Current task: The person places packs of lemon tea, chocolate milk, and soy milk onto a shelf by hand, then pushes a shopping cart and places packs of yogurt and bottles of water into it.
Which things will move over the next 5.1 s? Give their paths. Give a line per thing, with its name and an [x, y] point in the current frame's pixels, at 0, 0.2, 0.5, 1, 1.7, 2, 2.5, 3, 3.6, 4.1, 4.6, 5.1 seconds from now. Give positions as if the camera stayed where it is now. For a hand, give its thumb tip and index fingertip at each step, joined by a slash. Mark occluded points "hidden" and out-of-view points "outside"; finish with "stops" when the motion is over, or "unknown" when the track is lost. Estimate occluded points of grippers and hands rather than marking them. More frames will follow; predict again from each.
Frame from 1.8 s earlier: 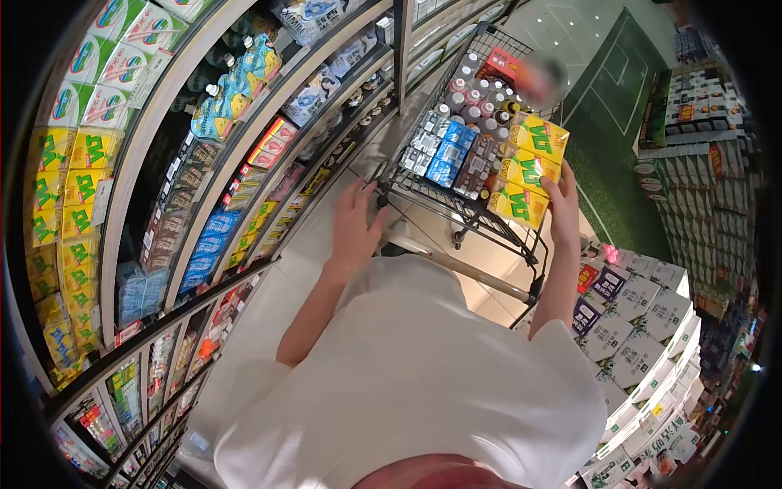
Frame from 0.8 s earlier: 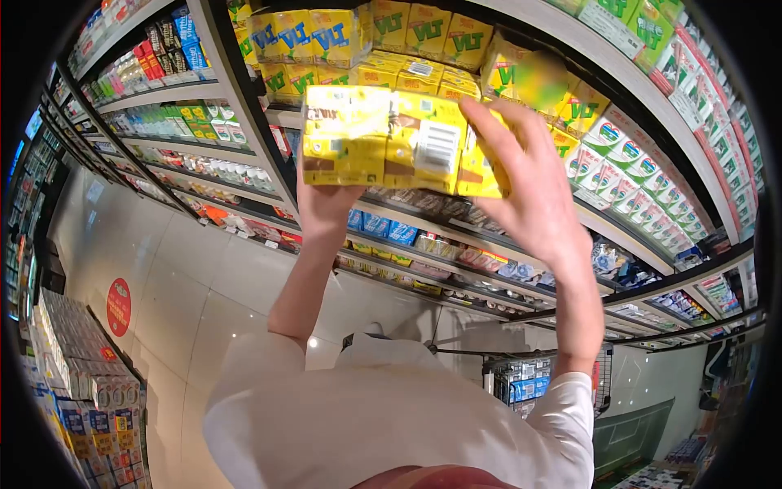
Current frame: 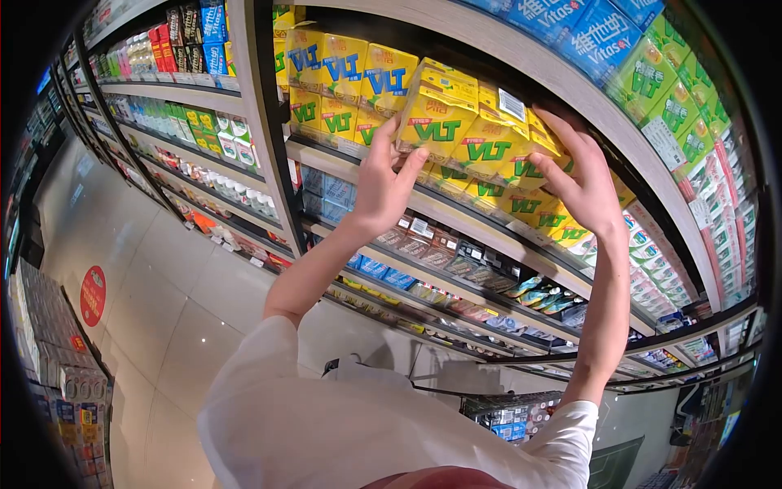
yellow VLT lemon tea pack: [479, 128] [481, 128] [469, 120] [476, 119] [483, 121] [480, 116] [502, 133] stops
left hand: [421, 150]/[401, 117] [425, 145]/[405, 106] [425, 143]/[414, 102] [404, 70]/[387, 35] [414, 96]/[383, 47] [418, 99]/[386, 43] [445, 301]/[441, 266] [495, 440]/[507, 423] [491, 439]/[498, 431] [489, 435]/[497, 427] [489, 436]/[496, 427] [532, 433]/[524, 417]
right hand: [537, 160]/[541, 109] [533, 153]/[541, 102] [485, 120]/[506, 80] [490, 106]/[504, 67] [492, 96]/[515, 63] [485, 116]/[507, 82] [492, 342]/[521, 311] [498, 468]/[512, 468] [505, 441]/[521, 449] [502, 447]/[518, 460] [511, 458]/[512, 461] [533, 470]/[523, 456]

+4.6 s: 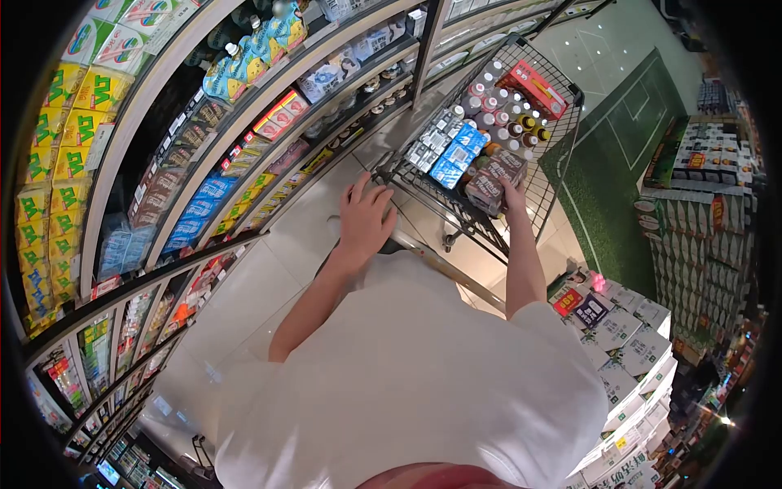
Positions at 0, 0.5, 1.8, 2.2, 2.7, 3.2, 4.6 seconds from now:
brown chocolate Vitasoy pack: [494, 182] [444, 208] [156, 205] [136, 202] [131, 206] [137, 200] [143, 199]
left hand: [392, 209]/[390, 192] [388, 181]/[384, 160] [160, 245]/[141, 238] [117, 236]/[112, 229] [113, 235]/[106, 230] [124, 224]/[114, 225] [148, 234]/[140, 228]
right hand: [501, 177]/[513, 174] [501, 194]/[472, 185] [175, 201]/[154, 144] [134, 182]/[138, 168] [134, 184]/[137, 171] [135, 184]/[132, 167] [162, 196]/[155, 175]

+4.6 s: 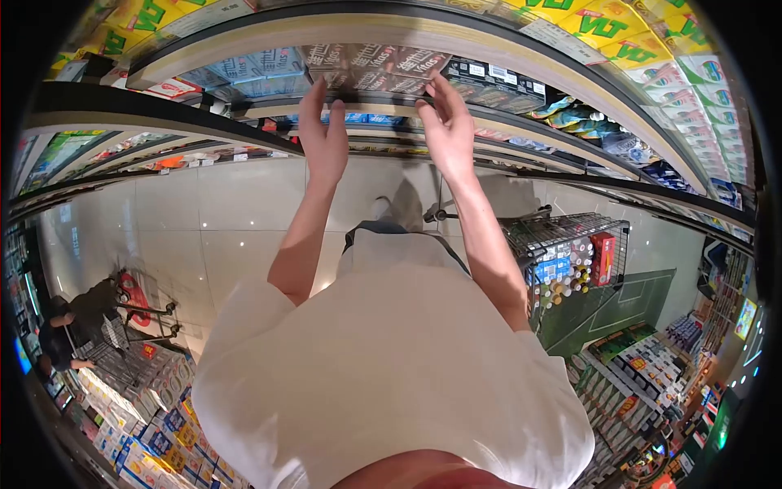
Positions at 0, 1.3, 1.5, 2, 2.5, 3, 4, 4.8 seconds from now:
blue Vitasoy soy milk pack: [552, 269] [555, 271] [552, 274] [559, 286] [578, 298] [472, 211] [413, 193] [423, 231]
left hand: [333, 103]/[322, 81] [533, 284]/[541, 264] [532, 281]/[540, 266] [532, 280]/[540, 266] [570, 300]/[571, 276] [464, 209]/[478, 207] [407, 195]/[419, 192] [414, 229]/[423, 225]
right hand: [420, 104]/[433, 74] [543, 263]/[564, 274] [543, 266]/[563, 277] [564, 285]/[564, 288] [582, 312]/[577, 288] [499, 235]/[506, 201] [436, 220]/[437, 202] [448, 261]/[455, 239]

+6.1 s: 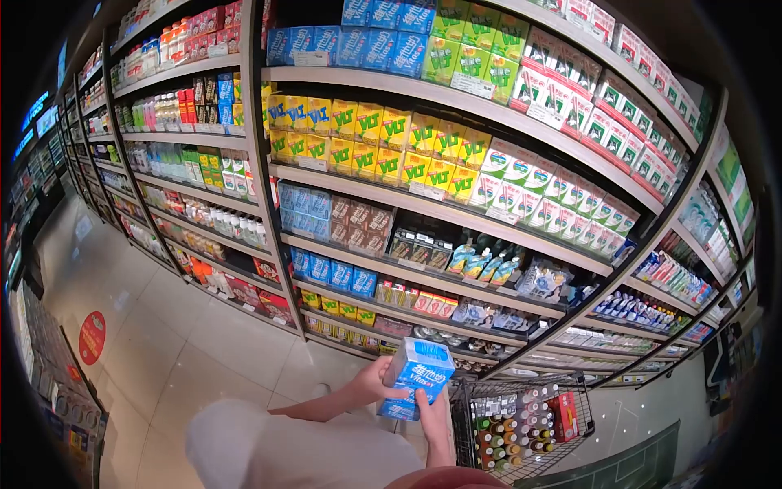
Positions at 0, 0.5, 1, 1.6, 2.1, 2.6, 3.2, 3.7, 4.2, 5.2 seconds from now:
blue Vitasoy soy milk pack: [415, 379] [328, 216] [283, 34] [298, 16] [295, 19] [292, 11] [295, 16] [303, 18] [301, 23] [294, 12]
left hand: [406, 393]/[403, 364] [315, 242]/[308, 204] [254, 59]/[274, 48] [271, 34]/[284, 27] [268, 29]/[297, 30] [274, 22]/[292, 27] [288, 25]/[296, 25] [291, 25]/[298, 27] [283, 29]/[289, 28] [320, 32]/[310, 2]
right hand: [410, 393]/[422, 379] [339, 260]/[375, 228] [315, 50]/[335, 14] [323, 18]/outside [301, 27]/[344, 1] [288, 19]/outside [306, 3]/outside [314, 4]/[329, 5] [317, 4]/[335, 2] [357, 15]/outside

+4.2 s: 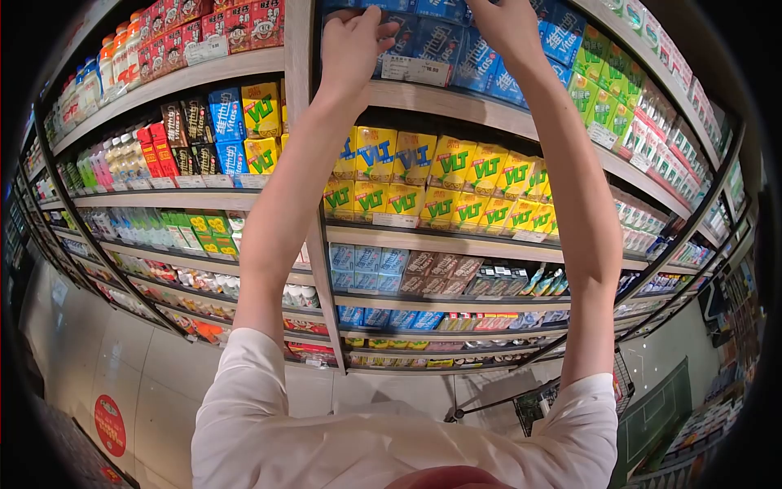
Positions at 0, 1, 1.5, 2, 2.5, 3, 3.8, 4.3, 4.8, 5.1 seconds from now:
blue Vitasoy soy milk pack: [409, 4] outside outside outside outside outside outside stops
left hand: [380, 9]/[376, 8] [445, 29]/outside [440, 25]/outside [438, 23]/outside [429, 21]/outside [425, 16]/outside [443, 16]/outside [420, 37]/[421, 12] [417, 36]/[405, 11] [420, 34]/[411, 10]
right hand: outside [507, 18]/outside [525, 5]/outside outside outside outside outside [461, 22]/outside [455, 16]/outside [454, 17]/outside

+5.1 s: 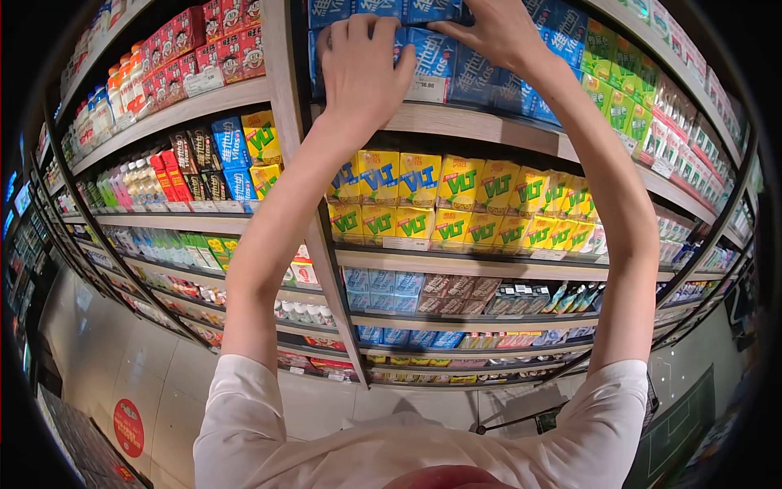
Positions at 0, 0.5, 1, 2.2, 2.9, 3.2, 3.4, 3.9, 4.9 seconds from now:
black Vitasoy soy milk pack: hidden hidden hidden [601, 416] [579, 416] [587, 414] [608, 411] [610, 416] [533, 362]
left hand: [408, 48]/[395, 23] [401, 44]/[388, 21] [472, 104]/[478, 73] [576, 442]/[574, 435] [577, 438]/[576, 436] [575, 436]/[573, 435] [574, 437]/[573, 433] [593, 425]/[582, 415] [523, 363]/[519, 362]
right hand: [443, 24]/outside outside [535, 49]/[560, 13] [606, 440]/[608, 438] [580, 418]/[572, 426] [591, 416]/[584, 422] [611, 416]/[603, 420] [600, 434]/[599, 427] [555, 371]/[550, 359]

